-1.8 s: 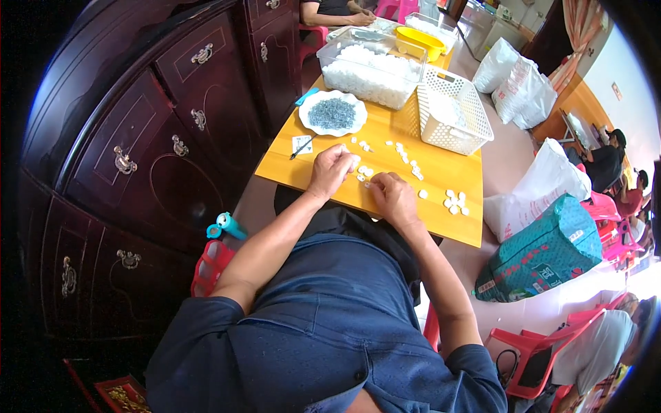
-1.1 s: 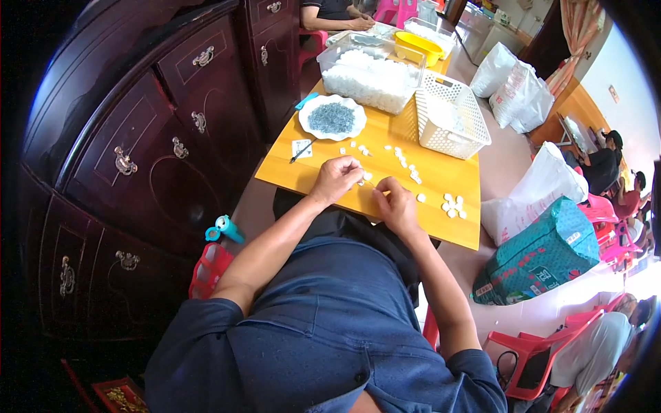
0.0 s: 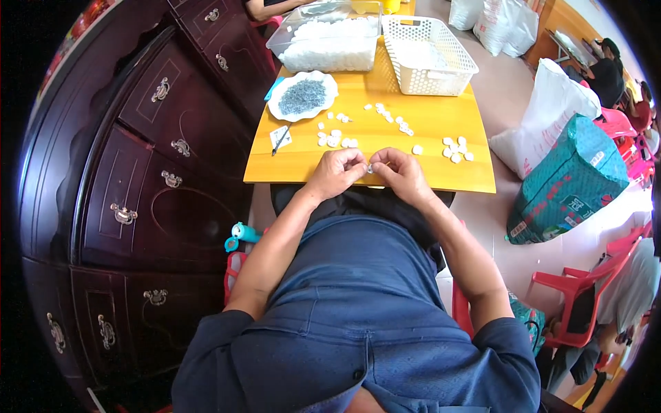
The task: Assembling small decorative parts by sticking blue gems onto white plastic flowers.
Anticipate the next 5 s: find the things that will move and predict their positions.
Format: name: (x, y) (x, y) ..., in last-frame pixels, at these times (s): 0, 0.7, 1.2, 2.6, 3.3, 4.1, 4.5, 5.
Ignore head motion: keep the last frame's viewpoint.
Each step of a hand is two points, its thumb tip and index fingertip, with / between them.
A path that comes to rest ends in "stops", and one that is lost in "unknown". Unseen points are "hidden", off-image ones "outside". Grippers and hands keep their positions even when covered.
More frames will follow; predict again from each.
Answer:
small white plastic insert: (369, 168) (371, 167) (371, 169) (373, 164) (375, 161) (376, 159) (376, 157) (384, 145)
round white plastic cap: hidden hidden hidden hidden hidden hidden (363, 153) (389, 181)
left hand: (365, 166)/(362, 170) (365, 166)/(362, 170) (366, 167)/(362, 170) (350, 154)/(351, 151) (345, 144)/(342, 142) (353, 146)/(348, 144) (364, 157)/(365, 150) (388, 186)/(391, 175)
right hand: (374, 167)/(374, 164) (373, 170)/(376, 163) (373, 171)/(378, 165) (374, 165)/(376, 158) (376, 161)/(377, 157) (377, 160)/(378, 155) (380, 158)/(379, 154) (390, 147)/(388, 144)

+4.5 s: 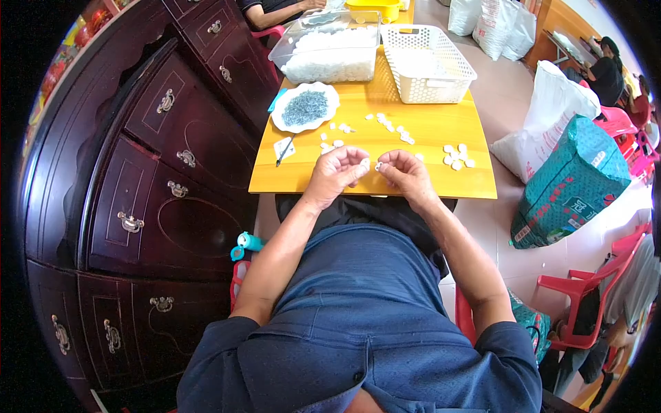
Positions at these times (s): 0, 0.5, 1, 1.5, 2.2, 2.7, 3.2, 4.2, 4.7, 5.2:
small white plastic insert: (378, 166) (385, 154) (384, 154) (377, 165) (373, 172) stops
round white plastic cap: (365, 162) (391, 189) (388, 192) (361, 161) (365, 164) (367, 167) (368, 170) stops
left hand: (366, 166)/(367, 159) (390, 194)/(393, 184) (384, 194)/(391, 186) (361, 165)/(363, 159) (364, 168)/(367, 158) (365, 170)/(368, 160) (366, 172)/(369, 165) (373, 180)/(372, 165) stops
right hand: (381, 166)/(381, 163) (391, 156)/(389, 153) (389, 157)/(386, 153) (383, 163)/(382, 160) (377, 171)/(375, 165) (375, 173)/(375, 167) (375, 172)/(374, 168) (379, 165)/(371, 174) stops

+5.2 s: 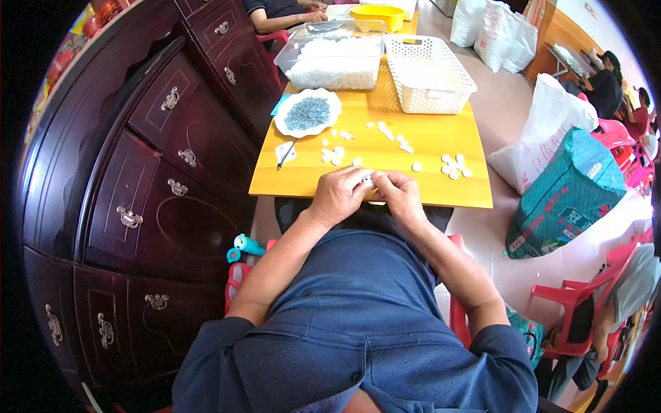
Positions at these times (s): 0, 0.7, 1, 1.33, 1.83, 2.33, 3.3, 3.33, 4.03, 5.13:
round white plastic cap: (367, 180) (414, 181) (427, 177) stops
left hand: (371, 182)/(370, 173) (357, 166)/(357, 166) (359, 165)/(357, 168) (360, 161)/(356, 160) (335, 160)/(336, 157) (334, 159)/(336, 153) (357, 175)/(360, 170) (358, 176)/(360, 169) (363, 177)/(362, 166) (363, 178)/(363, 167)
right hand: (375, 175)/(370, 185) (420, 172)/(425, 179) (434, 169)/(441, 175) (437, 161)/(443, 169) (362, 177)/(366, 176) (351, 170)/(357, 168) (380, 172)/(379, 171) (380, 173)/(379, 172) (378, 176)/(377, 176) (373, 180)/(372, 181)

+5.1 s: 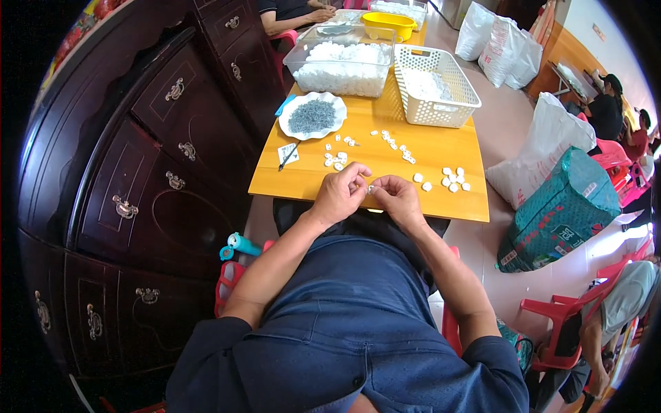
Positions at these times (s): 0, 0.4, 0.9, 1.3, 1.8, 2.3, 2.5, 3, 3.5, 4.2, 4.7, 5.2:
small white plastic insert: (371, 188) (376, 183) (378, 180) (382, 178) (400, 165) (397, 168) (392, 168) (378, 181) stops
round white plastic cap: hidden hidden (357, 167) (355, 173) (373, 193) (394, 214) (387, 202) (364, 176) stops
left hand: (364, 185)/(365, 174) (355, 182)/(358, 170) (356, 171)/(356, 162) (356, 173)/(352, 169) (399, 204)/(399, 201) (394, 220)/(396, 213) (388, 209)/(392, 197) (365, 184)/(366, 170) (367, 187)/(368, 172) stops
right hand: (373, 188)/(373, 189) (378, 184)/(378, 184) (381, 181)/(382, 181) (383, 178)/(383, 178) (403, 168)/(403, 167) (398, 170)/(398, 168) (395, 170)/(396, 168) (379, 182)/(379, 180) stops

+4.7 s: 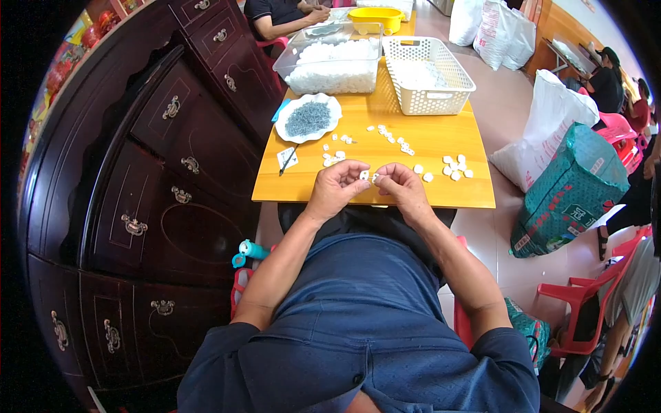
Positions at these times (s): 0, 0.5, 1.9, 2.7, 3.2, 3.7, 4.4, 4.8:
round white plastic cap: (364, 176) (365, 176) (368, 182) (367, 181) (367, 182) (366, 182) (365, 180) (397, 174)
left hand: (368, 184)/(368, 169) (369, 185)/(369, 170) (371, 189)/(371, 173) (371, 190)/(371, 173) (368, 188)/(370, 174) (367, 187)/(369, 175) (368, 185)/(367, 172) (354, 173)/(353, 164)

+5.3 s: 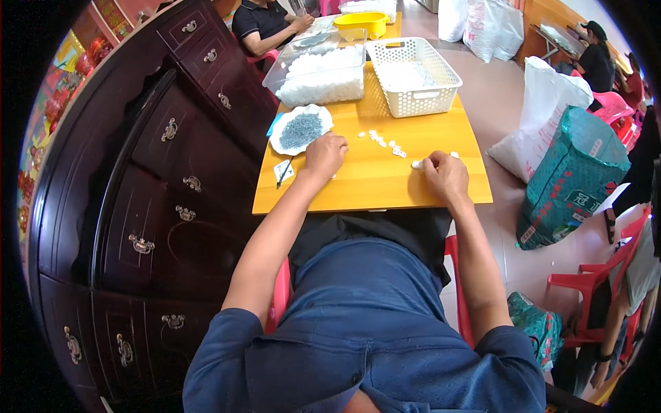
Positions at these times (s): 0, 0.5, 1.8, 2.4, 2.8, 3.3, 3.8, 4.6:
left hand: (345, 148)/(343, 147) (345, 148)/(343, 148) (364, 187)/(361, 189) (363, 183)/(362, 189) (364, 186)/(362, 188) (364, 187)/(361, 189) (363, 187)/(360, 188) (314, 160)/(318, 167)
right hand: (428, 159)/(431, 162) (428, 157)/(434, 159) (374, 183)/(373, 192) (371, 183)/(371, 189) (373, 181)/(372, 189) (372, 181)/(369, 189) (373, 179)/(370, 188) (364, 151)/(366, 148)

